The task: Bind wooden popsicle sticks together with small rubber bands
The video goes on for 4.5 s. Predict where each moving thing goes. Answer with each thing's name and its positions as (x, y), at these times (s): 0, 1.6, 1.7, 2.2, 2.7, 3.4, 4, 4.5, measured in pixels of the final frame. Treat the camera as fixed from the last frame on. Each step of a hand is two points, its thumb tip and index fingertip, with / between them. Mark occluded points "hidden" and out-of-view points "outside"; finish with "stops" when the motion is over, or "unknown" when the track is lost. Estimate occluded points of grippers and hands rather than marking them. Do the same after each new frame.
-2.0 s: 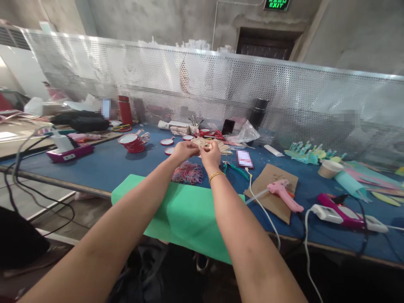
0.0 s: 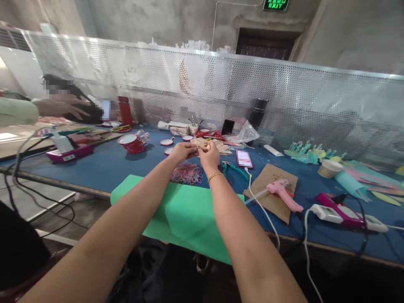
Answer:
right hand: (201, 150)/(204, 143) (208, 143)/(207, 142) stops

